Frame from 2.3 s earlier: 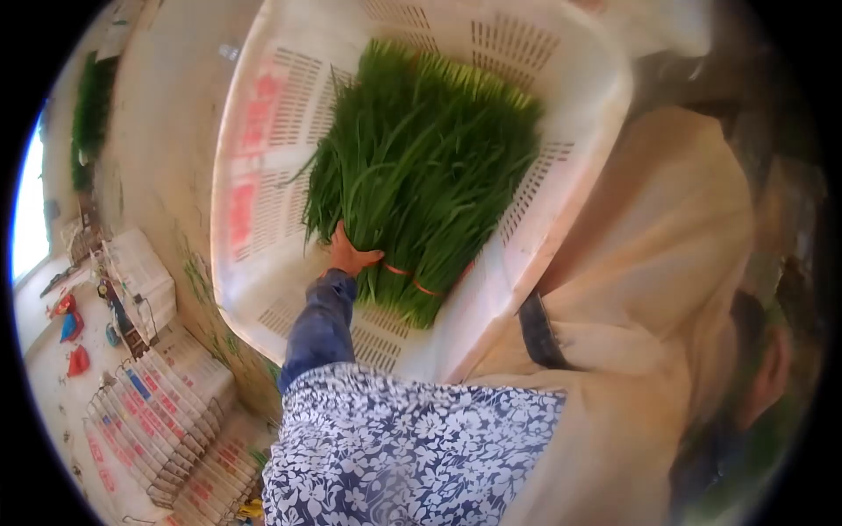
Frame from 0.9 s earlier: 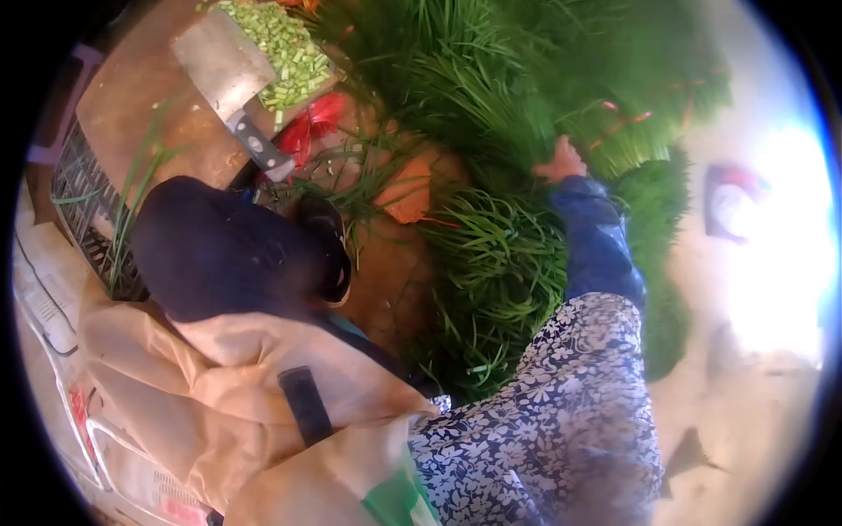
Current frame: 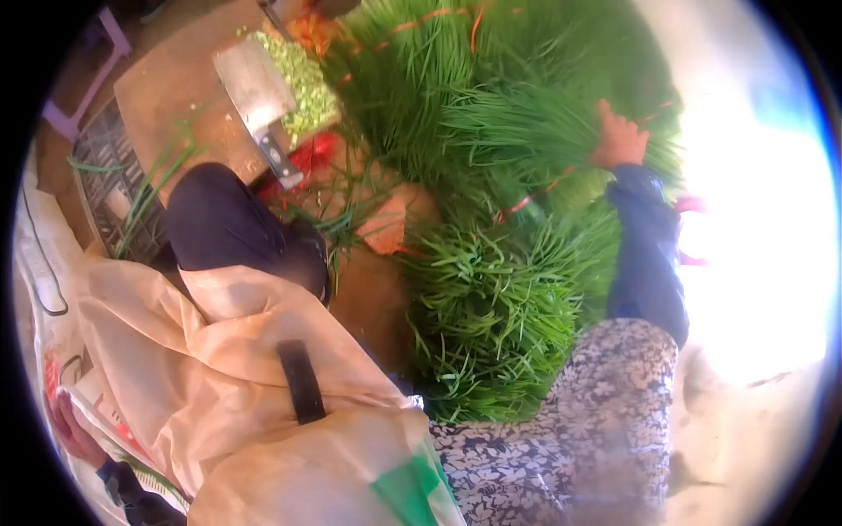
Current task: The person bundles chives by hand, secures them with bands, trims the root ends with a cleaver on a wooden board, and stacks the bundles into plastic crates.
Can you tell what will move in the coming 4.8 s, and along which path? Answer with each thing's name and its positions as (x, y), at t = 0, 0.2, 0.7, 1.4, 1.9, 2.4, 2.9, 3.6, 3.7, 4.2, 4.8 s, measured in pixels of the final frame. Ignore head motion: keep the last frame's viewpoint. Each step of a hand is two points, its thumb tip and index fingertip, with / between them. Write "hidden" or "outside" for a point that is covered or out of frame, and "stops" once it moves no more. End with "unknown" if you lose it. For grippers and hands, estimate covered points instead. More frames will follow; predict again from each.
bundle of chives tied with a red band: (559, 129) (573, 59) (45, 187) (118, 150) (135, 125) (178, 119) (148, 138) (136, 153) (135, 151) (136, 157) (137, 176)
steel cleaver with a dark handle: (258, 97) (258, 97) (266, 85) (278, 68) (303, 65) (291, 57) (312, 51) (298, 63) (300, 63) (283, 66) (285, 77)
right hand: (605, 155)/(602, 100) (650, 131)/(657, 55) unknown

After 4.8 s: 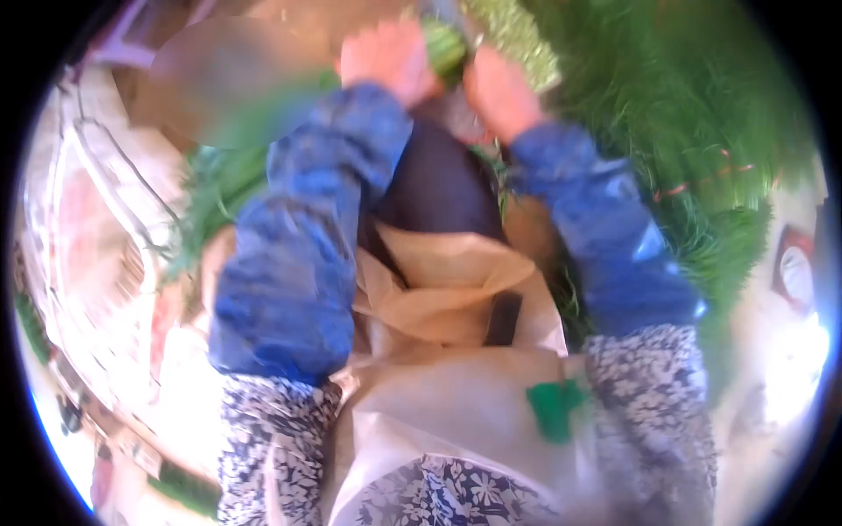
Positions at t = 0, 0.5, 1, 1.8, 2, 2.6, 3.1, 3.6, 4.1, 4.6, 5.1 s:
bundle of chives tied with a red band: (296, 118) (316, 99) (321, 118) (328, 112) (311, 103) (271, 55) (308, 76) (343, 91) (350, 104) (286, 56) (297, 174)
steel cleaver with a dark handle: (450, 20) (447, 2) (445, 8) outside outside (513, 35) outside (471, 23) (451, 33) (455, 47) hidden
left hand: (430, 84)/(403, 42) (414, 73)/(380, 31) (402, 58)/(381, 28) (414, 66)/(383, 27) (415, 75)/(390, 33) (337, 64)/outside (421, 56)/outside (414, 77)/(388, 19) (418, 90)/(398, 52) (332, 29)/outside (218, 340)/(186, 312)
right hand: (472, 71)/(475, 71) (488, 44)/(496, 48) (472, 31)/(459, 16) (466, 22)/(473, 19) (461, 35)/(462, 26) (526, 94)/(533, 82) (551, 70)/(552, 67) (501, 73)/(507, 76) (453, 46)/(454, 49) (497, 112)/(498, 79) (447, 126)/(445, 97)

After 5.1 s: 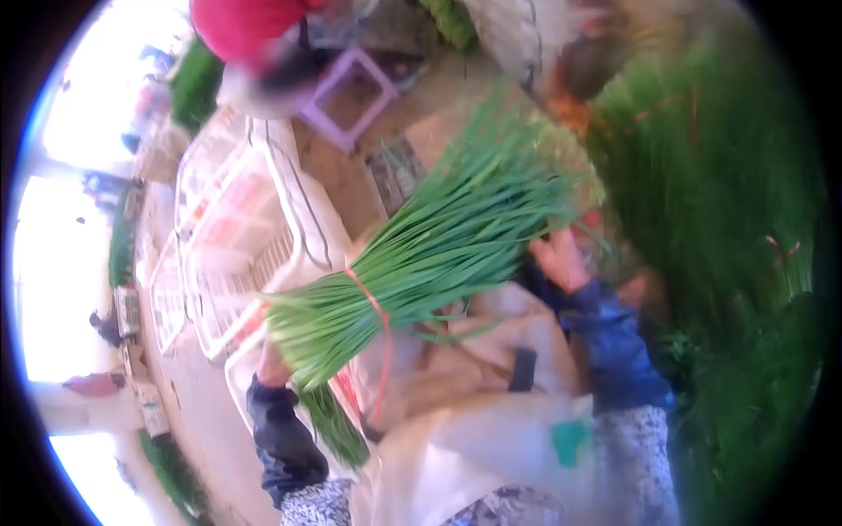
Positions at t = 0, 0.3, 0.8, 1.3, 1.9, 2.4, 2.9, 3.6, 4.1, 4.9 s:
bundle of chives tied with a red band: (421, 256) (413, 254) (413, 254) (473, 264) (473, 279) (475, 277) (451, 237) (443, 287) (443, 272) (427, 297)
left hand: (308, 345)/(296, 311) (289, 309)/(282, 274) (330, 228)/(338, 191) (431, 338)/(422, 247) (437, 342)/(432, 254) (434, 339)/(426, 252) (432, 255)/(428, 193) (425, 268)/(388, 204) (400, 270)/(390, 201) (396, 273)/(370, 201)
right hand: (526, 236)/(528, 216) (507, 233)/(510, 212) (514, 244)/(516, 228) (555, 289)/(554, 261) (550, 238)/(547, 214) (592, 197)/(591, 194) (452, 353)/(458, 300) (464, 307)/(449, 279) (474, 345)/(467, 303) (480, 352)/(483, 296)

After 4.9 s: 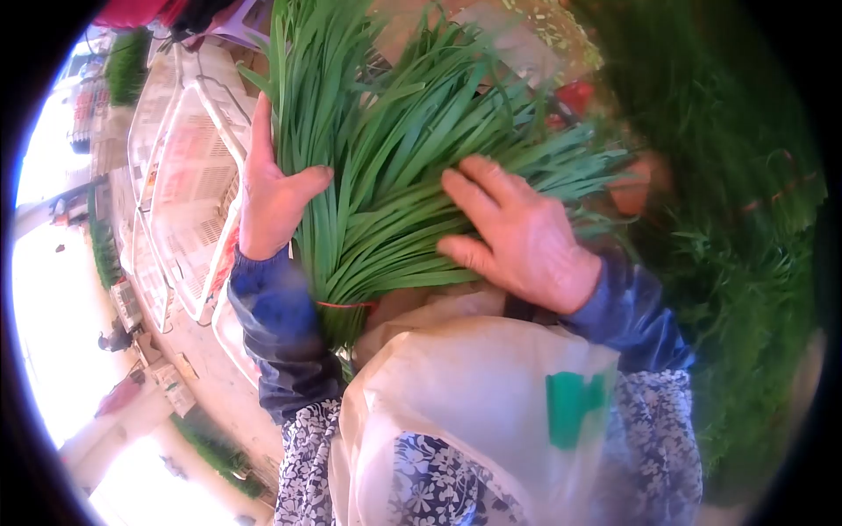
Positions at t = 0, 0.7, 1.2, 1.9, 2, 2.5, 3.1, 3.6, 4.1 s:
bundle of chives tied with a red band: (382, 191) (372, 178) (382, 145) (409, 152) (415, 150) (414, 145) (441, 160) (400, 172) (351, 187)
single chive stalk: hidden hidden hidden hidden hidden (542, 148) (502, 201) (486, 192) (429, 255)
left hand: (321, 170)/(276, 94) (327, 178)/(293, 95) (327, 177)/(299, 103) (329, 179)/(318, 105) (331, 178)/(322, 107) (333, 176)/(326, 100) (390, 257)/(402, 140) (347, 204)/(339, 174) (322, 173)/(302, 146)
right hand: (452, 252)/(442, 176) (441, 144)/(442, 129) (450, 160)/(439, 121) (511, 233)/(495, 191) (524, 237)/(509, 204) (592, 145)/(593, 119) (557, 185)/(544, 176) (542, 224)/(533, 216) (514, 303)/(496, 281)

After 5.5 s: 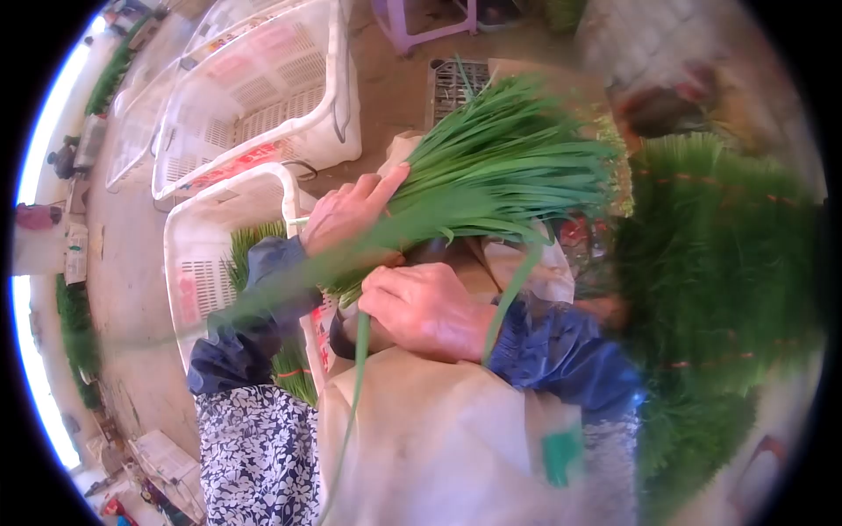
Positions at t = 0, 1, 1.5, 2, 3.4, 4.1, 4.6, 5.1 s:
bundle of chives tied with a red band: (474, 178) (473, 185) (477, 190) (503, 189) (495, 227) (495, 233) (476, 234) (476, 234)
single chive stalk: (362, 322) (413, 229) hidden hidden hidden hidden hidden hidden
single chive leaf: hidden hidden hidden hidden hidden hidden (291, 184) (321, 108)
left hand: (395, 249)/(404, 163) (402, 226)/(403, 162) (430, 268)/(419, 160) (410, 272)/(485, 203) (436, 284)/(505, 229) (460, 240)/(477, 207) (398, 230)/(404, 230) (335, 106)/(369, 126)
right hand: (389, 311)/(379, 300) (426, 244)/(427, 236) (576, 264)/(583, 251) (615, 271)/(620, 261) (615, 237)/(617, 236) (670, 221)/(670, 205) (586, 261)/(584, 235) (652, 317)/(653, 291)

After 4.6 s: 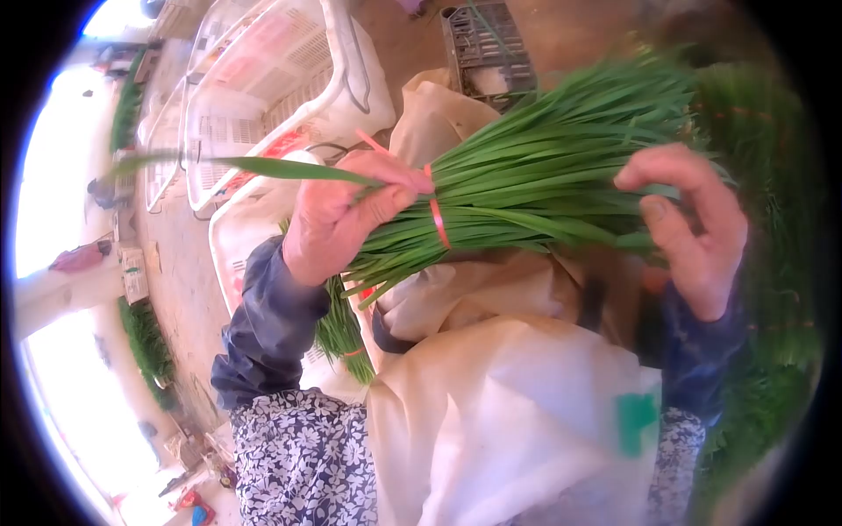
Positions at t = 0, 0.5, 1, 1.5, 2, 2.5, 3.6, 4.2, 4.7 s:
bundle of chives tied with a red band: (513, 184) (513, 184) (513, 184) (554, 175) (568, 195) (572, 198) (546, 240) (552, 226) (532, 231)
single chive leaf: (270, 167) (195, 87) hidden hidden hidden hidden hidden hidden hidden
left hand: (404, 192)/(413, 190) (211, 77)/(276, 79) (612, 207)/(643, 199) (536, 175)/(547, 94) (513, 223)/(534, 156) (532, 214)/(569, 196) (550, 187)/(551, 160) (549, 183)/(545, 160) (536, 180)/(535, 163)
right hand: (647, 205)/(639, 168) (734, 284)/(734, 246) (680, 242)/(692, 235) (660, 224)/(662, 225) (676, 265)/(702, 223) (627, 276)/(641, 244) (629, 113)/(605, 94) (617, 189)/(625, 172) (589, 165)/(591, 151)

